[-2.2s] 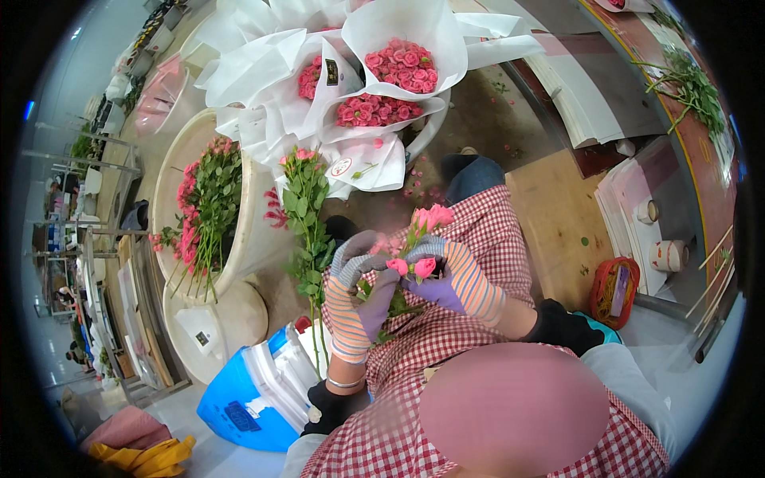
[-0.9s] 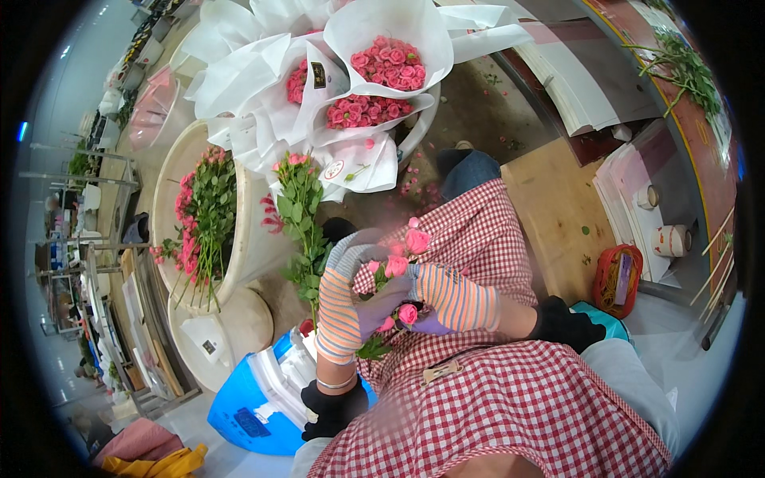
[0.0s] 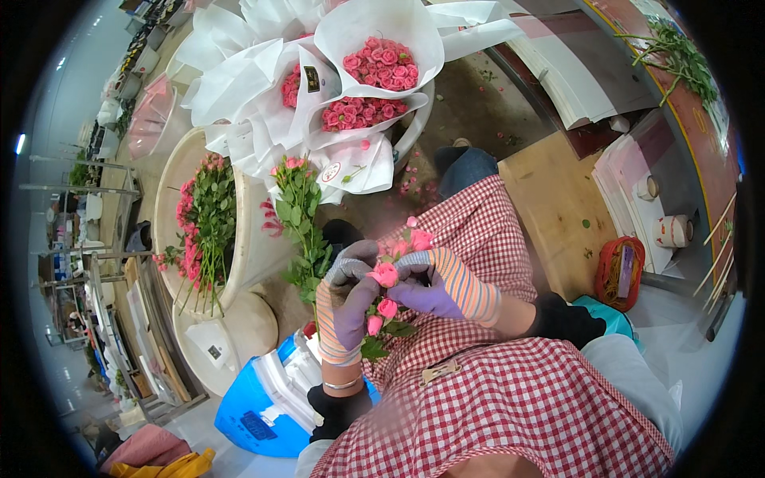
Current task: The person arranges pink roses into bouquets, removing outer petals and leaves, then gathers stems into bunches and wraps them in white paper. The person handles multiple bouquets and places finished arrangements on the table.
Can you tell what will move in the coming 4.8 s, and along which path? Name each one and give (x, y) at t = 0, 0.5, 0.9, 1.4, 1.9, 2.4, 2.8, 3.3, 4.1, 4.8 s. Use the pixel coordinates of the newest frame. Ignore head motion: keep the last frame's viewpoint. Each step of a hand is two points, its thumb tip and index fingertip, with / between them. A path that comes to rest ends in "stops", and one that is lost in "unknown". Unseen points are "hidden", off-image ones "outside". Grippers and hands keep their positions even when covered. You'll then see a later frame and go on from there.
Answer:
pink spray rose stem: (392, 293) (393, 293) (386, 301) (382, 312) (390, 299) (395, 300) (395, 303) (389, 314) (387, 297) (396, 301)
left hand: (374, 282)/(374, 276) (378, 293)/(375, 278) (386, 295)/(388, 271) (385, 295)/(391, 285) (394, 296)/(386, 265) (382, 286)/(386, 281) (379, 291)/(378, 269) (376, 319)/(372, 306) (372, 274)/(367, 251) (380, 290)/(357, 246)
right hand: (392, 293)/(385, 284) (392, 305)/(395, 293) (397, 337)/(386, 320) (406, 351)/(389, 335) (394, 290)/(385, 278) (396, 296)/(391, 283) (395, 301)/(391, 286) (388, 313)/(388, 298) (410, 303)/(399, 278) (399, 279)/(385, 251)

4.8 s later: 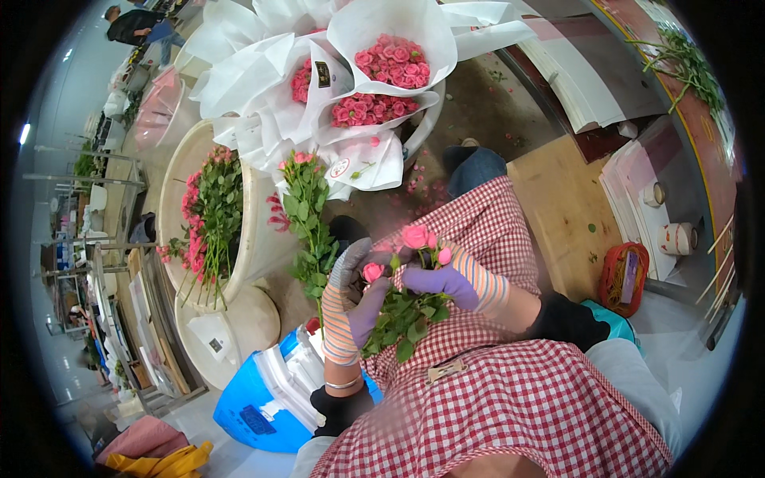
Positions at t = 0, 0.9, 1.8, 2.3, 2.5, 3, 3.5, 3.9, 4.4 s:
pink spray rose stem: (403, 299) (403, 304) (412, 303) (410, 299) (407, 303) (406, 298) (406, 300) (403, 309) (403, 320)
left hand: (387, 287)/(366, 242) (383, 290)/(385, 284) (399, 324)/(395, 306) (388, 300)/(385, 290) (376, 287)/(370, 267) (385, 271)/(383, 262) (382, 273)/(373, 257) (374, 271)/(378, 269) (384, 269)/(394, 268)
right hand: (407, 276)/(394, 248) (403, 299)/(389, 269) (405, 290)/(388, 265) (412, 289)/(404, 270) (412, 291)/(400, 270) (413, 282)/(394, 260) (410, 286)/(396, 271) (413, 295)/(392, 273) (413, 318)/(396, 302)

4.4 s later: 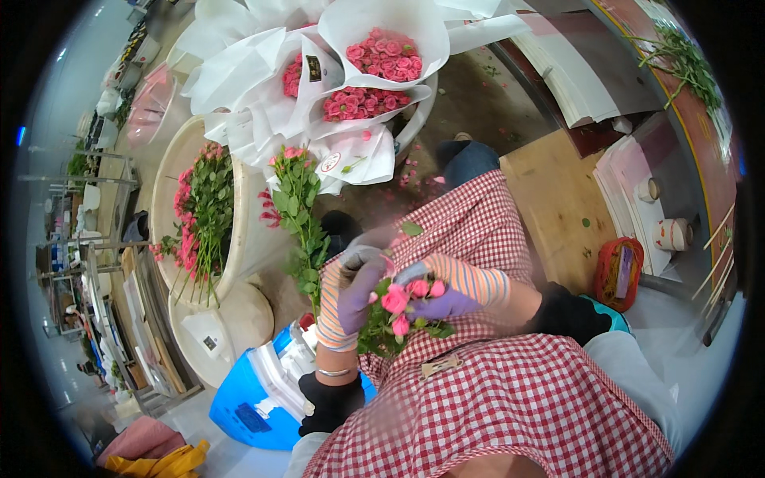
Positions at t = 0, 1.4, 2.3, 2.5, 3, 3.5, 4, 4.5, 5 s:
pink spray rose stem: (394, 315) (388, 252) (580, 134) (685, 77) (699, 100) stops
small bunch of pink roses: (302, 226) (302, 226) (302, 226) (303, 227) (297, 214) (369, 261) (371, 275) (364, 277) (364, 269)
left hand: (376, 264)/(385, 262) (368, 277)/(370, 265) (301, 250)/(281, 232) (286, 244)/(273, 233) (306, 240)/(295, 232) (343, 300)/(334, 279) (331, 284)/(329, 262) (333, 280)/(340, 264) (338, 270)/(346, 261)
right hand: (405, 314)/(388, 297) (469, 180)/(458, 157) (631, 102)/(613, 93) unknown

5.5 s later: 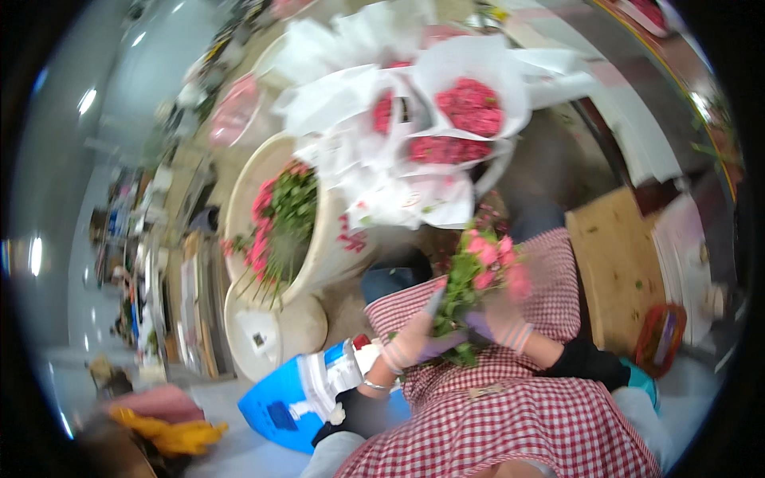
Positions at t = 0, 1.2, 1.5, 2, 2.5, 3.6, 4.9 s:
large bunch of pink roses: (469, 108) (469, 108) (475, 95) (483, 111) (473, 50) (464, 238) (507, 166)
white paper bouquet wrapper: (471, 69) (471, 85) (477, 78) (479, 68) (465, 1) (328, 255) (232, 273)
left hand: (447, 335)/(445, 295) (461, 151)/(459, 127) (442, 128)/(437, 127) (479, 126)/(461, 94) (390, 64)/(393, 45) (300, 253)/(287, 233) (296, 216)/(293, 208)
right hand: (465, 322)/(453, 308) (507, 271)/(501, 259) (515, 283)/(506, 259) (526, 281)/(518, 271) (551, 263)/(553, 242) (506, 223)/(509, 220) (576, 261)/(573, 250)

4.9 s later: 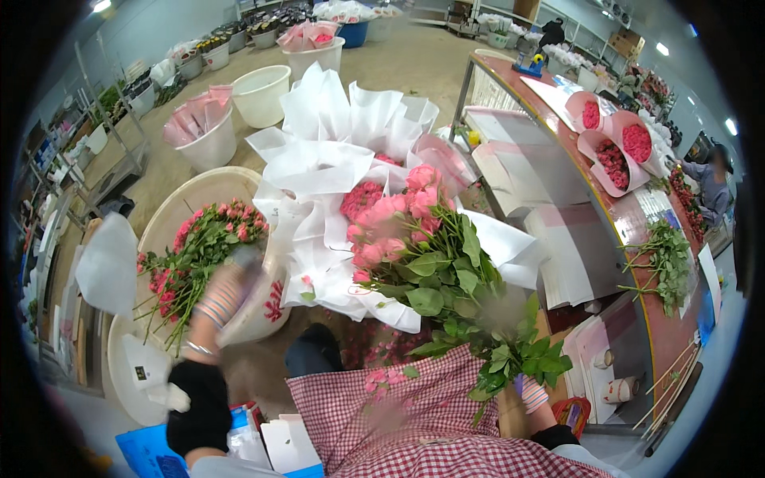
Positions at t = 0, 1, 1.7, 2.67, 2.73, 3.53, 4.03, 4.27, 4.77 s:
large bunch of pink roses: (454, 281) (330, 334) (351, 306) stops
small bunch of pink roses: hidden hidden (277, 297) (381, 396) (378, 393) (358, 416) (367, 385) (213, 232) (218, 259)
left hand: (261, 271)/(259, 260) (333, 437)/(324, 432) (288, 336)/(290, 329) (372, 430)/(375, 400) (366, 423)/(368, 400) (346, 430)/(343, 401) (347, 405)/(353, 364) (230, 255)/(219, 218) (319, 314)/(312, 300)
right hand: (501, 367)/(499, 359) (391, 413)/(387, 412) (401, 405)/(397, 400) (421, 402)/(398, 386) (419, 407)/(393, 391) (456, 400)/(451, 400) (401, 425)/(395, 384) (406, 403)/(398, 376) (406, 401)/(400, 390)

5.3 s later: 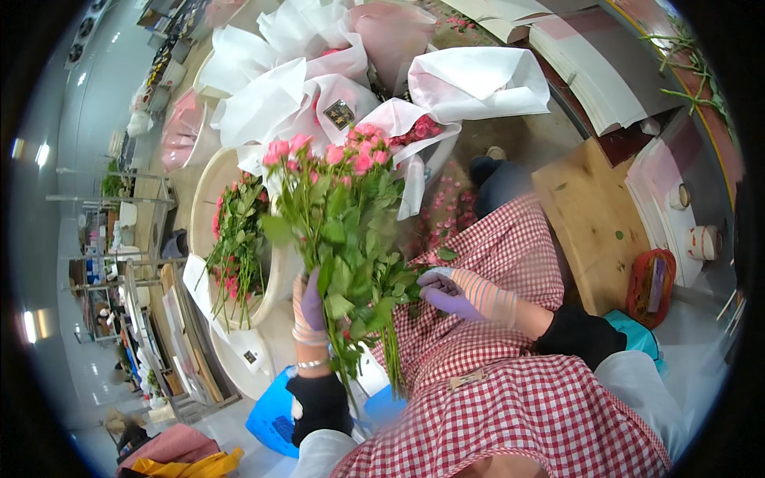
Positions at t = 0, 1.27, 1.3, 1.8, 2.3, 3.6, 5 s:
small bunch of pink roses: (325, 239) (385, 306) (385, 304) (401, 282) (218, 214) hidden hidden
small bunch of pink roses: hidden hidden hidden hidden hidden (416, 303) (235, 240)
left hand: (323, 273)/(330, 257) (359, 328)/(356, 310) (363, 328)/(359, 310) (384, 323)/(379, 302) (236, 273)/(210, 254) (406, 335)/(412, 323) (385, 251)/(358, 239)
right hand: (426, 302)/(418, 287) (448, 290)/(412, 285) (444, 292)/(413, 287) (433, 305)/(422, 284) (420, 285)/(408, 263) (435, 315)/(423, 280) (444, 296)/(432, 283)

